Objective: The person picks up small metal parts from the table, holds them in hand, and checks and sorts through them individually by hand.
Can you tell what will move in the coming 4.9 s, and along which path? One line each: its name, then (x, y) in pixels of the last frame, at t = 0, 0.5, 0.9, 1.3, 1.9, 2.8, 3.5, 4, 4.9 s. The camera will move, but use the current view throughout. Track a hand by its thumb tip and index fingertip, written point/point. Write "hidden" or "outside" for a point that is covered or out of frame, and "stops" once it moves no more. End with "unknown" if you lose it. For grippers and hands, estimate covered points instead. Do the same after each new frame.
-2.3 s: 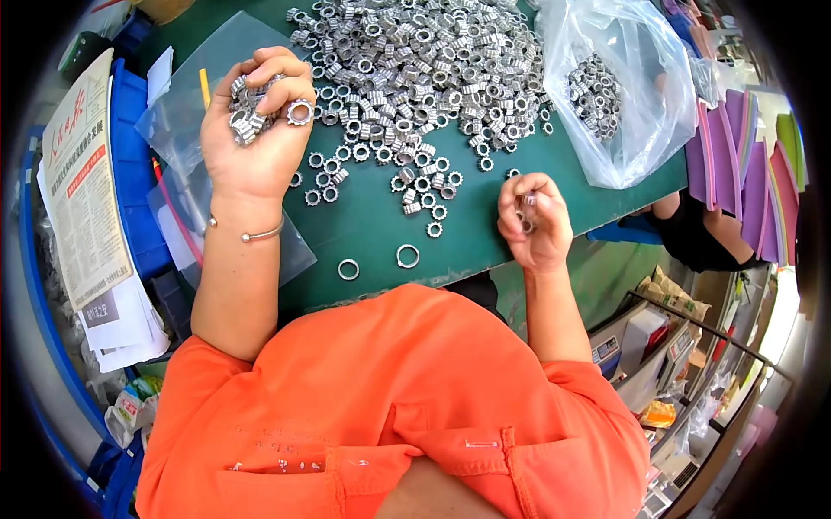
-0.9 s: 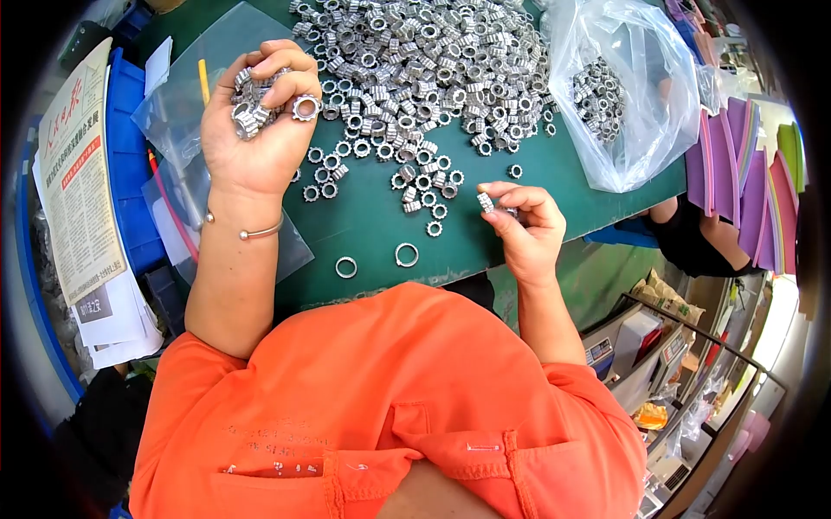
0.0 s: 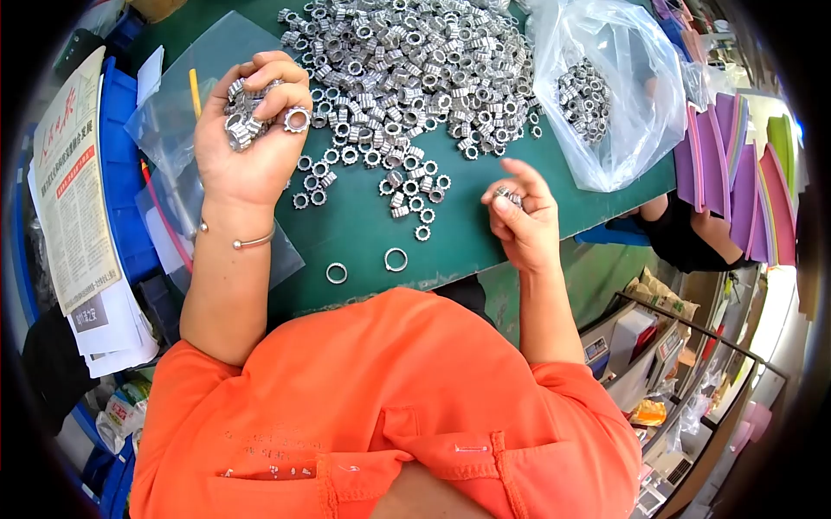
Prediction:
large handful of ridged metal rings: (248, 113) (249, 114) (250, 115) (249, 115) (250, 114) (250, 116) (251, 114) (253, 115) (292, 164)
small bunch of ridged metal rings: (510, 200) (491, 219) (494, 219) (475, 202) (476, 198) (479, 197) (480, 201) (473, 210) (423, 204)
left hand: (234, 71)/(237, 69) (236, 70)/(238, 69) (236, 70)/(239, 69) (235, 71)/(237, 70) (236, 71)/(238, 72) (236, 72)/(239, 71) (239, 71)/(242, 71) (241, 73)/(244, 74) (275, 119)/(283, 125)
right hand: (497, 197)/(502, 176) (503, 187)/(490, 187) (505, 185)/(486, 183) (449, 195)/(449, 176) (469, 204)/(466, 183) (463, 199)/(468, 179) (457, 200)/(460, 188) (453, 206)/(454, 193) (380, 217)/(392, 199)

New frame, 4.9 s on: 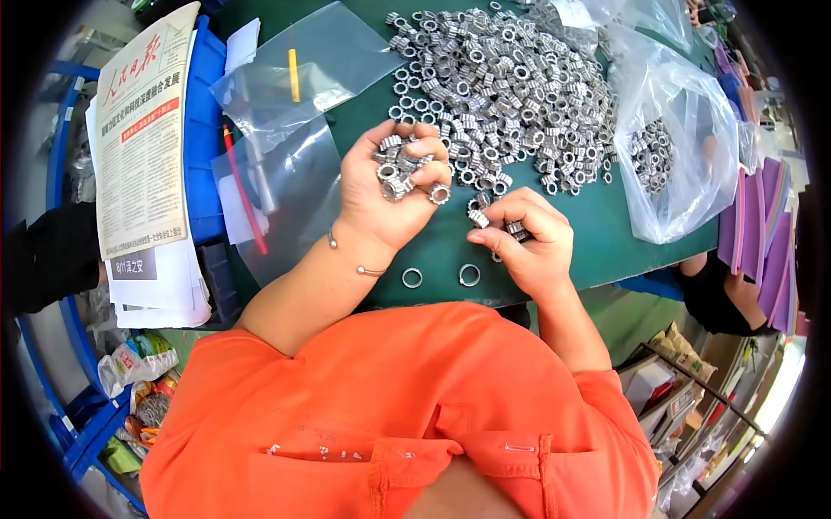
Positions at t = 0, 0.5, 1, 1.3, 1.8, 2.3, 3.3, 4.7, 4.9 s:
large handful of ridged metal rings: (400, 167) (408, 173) (410, 176) (407, 174) (403, 170) (396, 164) (409, 163) (414, 160) (416, 164)
small bunch of ridged metal rings: (514, 230) (593, 216) (542, 224) (552, 232) (528, 180) (465, 207) (479, 188) (508, 196) (472, 201)
left hand: (390, 120)/(398, 128) (401, 127)/(409, 135) (405, 131)/(412, 140) unknown
right hand: (472, 234)/(488, 220) (565, 193)/(560, 191) (522, 216)/(534, 210) (541, 217)/(546, 207) (494, 179)/(506, 168) (432, 208)/(438, 183) (459, 200)/(468, 168) (516, 165)/(506, 162) (429, 204)/(432, 184)

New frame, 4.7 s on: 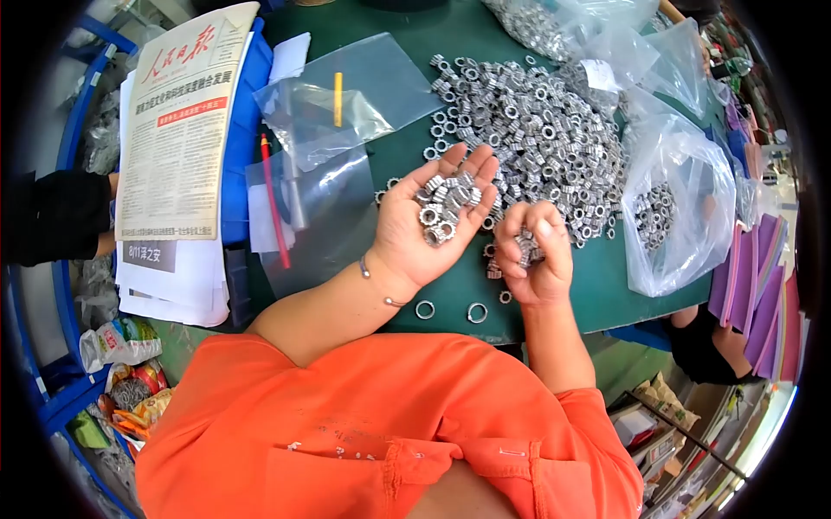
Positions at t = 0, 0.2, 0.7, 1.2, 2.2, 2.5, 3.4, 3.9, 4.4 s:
large handful of ridged metal rings: (447, 204) (448, 207) (445, 202) (447, 201) (454, 208) (457, 209) (460, 210) (463, 210) (455, 204)
small bunch of ridged metal rings: (527, 247) (496, 248) (490, 246) (483, 242) (499, 223) (510, 233) (512, 239) hidden hidden
left hand: (437, 163)/(458, 148) (436, 162)/(462, 148) (432, 160)/(457, 147) (432, 160)/(462, 147) (447, 168)/(483, 155) (448, 171)/(483, 158) (451, 173)/(486, 161) (453, 170)/(489, 156) (447, 164)/(482, 152)
right hand: (537, 220)/(529, 217) (458, 246)/(463, 229) (460, 246)/(467, 229) (459, 236)/(459, 218) (474, 215)/(478, 196) (471, 225)/(490, 213) (490, 225)/(499, 213) (674, 190)/(689, 185) (494, 207)/(505, 197)

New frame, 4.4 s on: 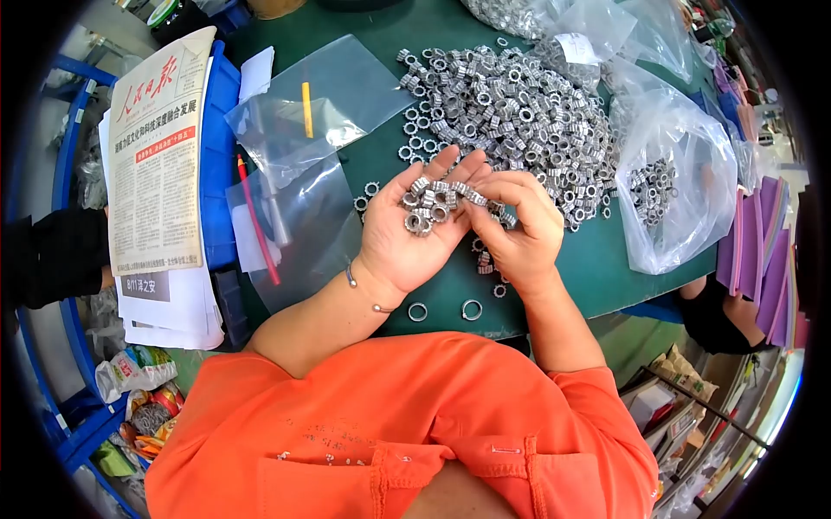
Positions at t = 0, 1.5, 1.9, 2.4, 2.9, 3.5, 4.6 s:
large handful of ridged metal rings: (431, 204) (426, 203) (421, 202) stops
small bunch of ridged metal rings: (499, 211) (488, 220) (491, 216) (493, 211) (498, 212) (490, 193) (480, 218)
left hand: (418, 162)/(453, 146) (415, 161)/(456, 142) (408, 160)/(444, 140) (402, 157)/(438, 136) (414, 161)/(452, 142) (416, 163)/(456, 143) (406, 160)/(449, 142)
right hand: (472, 202)/(481, 190) (464, 211)/(454, 192) (472, 203)/(463, 187) (462, 208)/(469, 190) (469, 204)/(478, 192) (498, 187)/(482, 168) (458, 215)/(455, 194)

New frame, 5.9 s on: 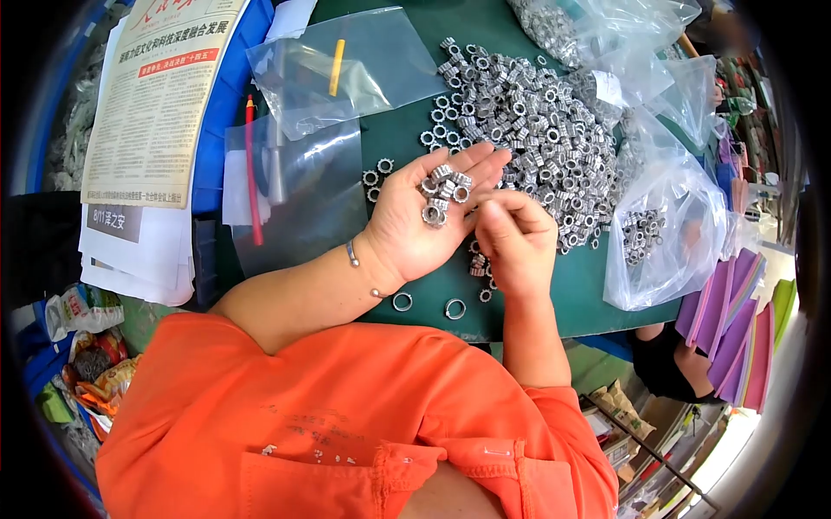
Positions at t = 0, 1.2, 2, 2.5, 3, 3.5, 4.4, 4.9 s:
small bunch of ridged metal rings: hidden (505, 231) (491, 222) (490, 215) (498, 222) (494, 211) (496, 208) (506, 217)
right hand: (488, 206)/(482, 204) (516, 199)/(499, 189) (459, 208)/(465, 195) (467, 210)/(469, 193) (482, 224)/(484, 211) (461, 202)/(472, 185) (468, 199)/(472, 182) (513, 199)/(504, 189)

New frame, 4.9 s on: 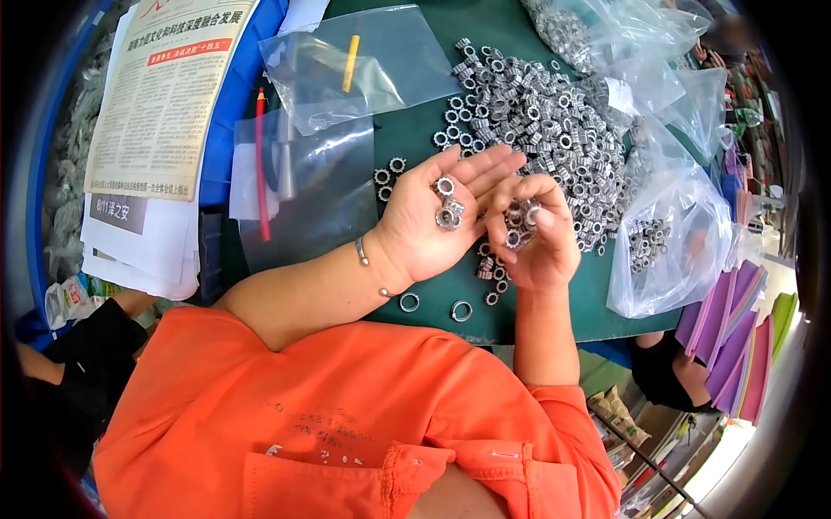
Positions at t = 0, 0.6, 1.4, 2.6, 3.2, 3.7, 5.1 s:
small bunch of ridged metal rings: (519, 222) (508, 210) (516, 213) (525, 214) (522, 222) (519, 213) hidden
right hand: (527, 204)/(518, 194) (473, 206)/(482, 192) (485, 200)/(511, 189) (507, 204)/(509, 187) (522, 203)/(518, 186) (515, 203)/(515, 187) (509, 250)/(508, 231)

